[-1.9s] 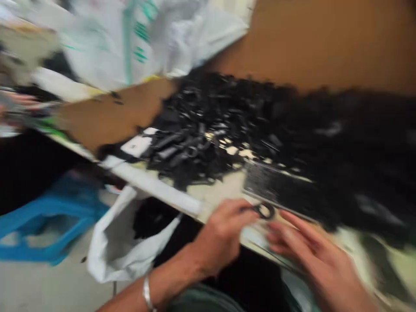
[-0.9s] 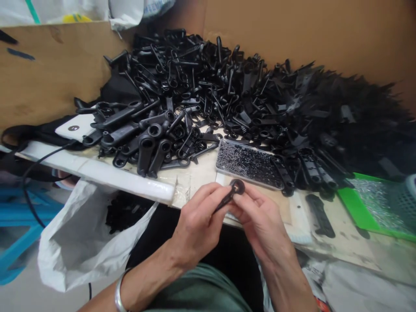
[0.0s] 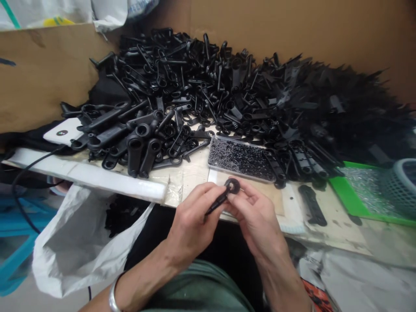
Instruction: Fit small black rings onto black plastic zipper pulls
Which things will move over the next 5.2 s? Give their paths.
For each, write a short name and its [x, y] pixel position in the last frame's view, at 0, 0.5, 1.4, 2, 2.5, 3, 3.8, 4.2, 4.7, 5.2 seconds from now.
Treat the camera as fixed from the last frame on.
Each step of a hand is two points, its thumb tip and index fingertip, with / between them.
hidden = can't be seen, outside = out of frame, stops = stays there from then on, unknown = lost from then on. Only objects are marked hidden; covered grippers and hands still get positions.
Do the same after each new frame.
black plastic zipper pull: hidden hidden hidden hidden hidden [187, 154] [219, 194] [217, 196] [223, 206] [223, 204]
right hand: [228, 189]/[229, 179] [241, 190]/[232, 183] [314, 138]/[304, 136] unknown

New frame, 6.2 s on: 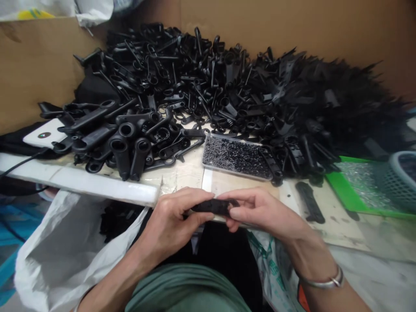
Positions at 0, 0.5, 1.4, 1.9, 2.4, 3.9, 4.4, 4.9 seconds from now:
black plastic zipper pull: [213, 207] [208, 193] [207, 194] stops
small black ring: hidden hidden hidden hidden [230, 152] [231, 165] [224, 171] [230, 179]
left hand: [211, 212]/[218, 200] [201, 195]/[209, 186] [216, 156]/[215, 165] [222, 146]/[227, 146] [233, 148]/[227, 151] [240, 156]/[227, 159] [226, 165]/[224, 165] [209, 186]/[213, 176]
right hand: [227, 212]/[214, 199] [252, 164]/[247, 161] [243, 156]/[235, 157] [237, 157]/[232, 155] [236, 153]/[232, 147] [234, 165]/[227, 165] [225, 171]/[223, 171] [233, 182]/[229, 181]

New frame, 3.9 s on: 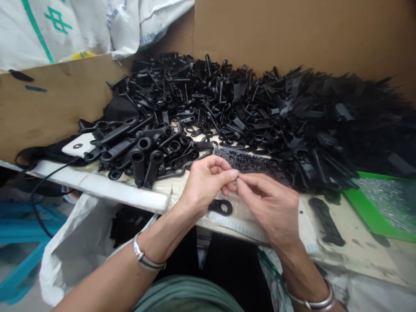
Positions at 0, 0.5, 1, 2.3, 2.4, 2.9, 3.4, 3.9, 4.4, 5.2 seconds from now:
black plastic zipper pull: [216, 206] [216, 206] [213, 208] [216, 208] [215, 208] [215, 210] [213, 208] [213, 209] [215, 206] [225, 212]
small black ring: [237, 178] [230, 183] [237, 192] hidden hidden hidden hidden hidden hidden hidden
left hand: [246, 170]/[233, 172] [233, 177]/[230, 177] [215, 197]/[219, 188] [211, 213]/[213, 205] [212, 212]/[213, 205] [207, 210]/[216, 215] [202, 211]/[210, 216] [203, 210]/[209, 217] [203, 213]/[223, 216] [204, 221]/[233, 216]
right hand: [240, 178]/[233, 177] [231, 184]/[229, 183] [239, 195]/[236, 194] [229, 216]/[226, 225] [229, 215]/[225, 220] [229, 210]/[232, 224] [227, 210]/[234, 225] [239, 216]/[230, 223] [237, 213]/[240, 212] [243, 209]/[238, 200]

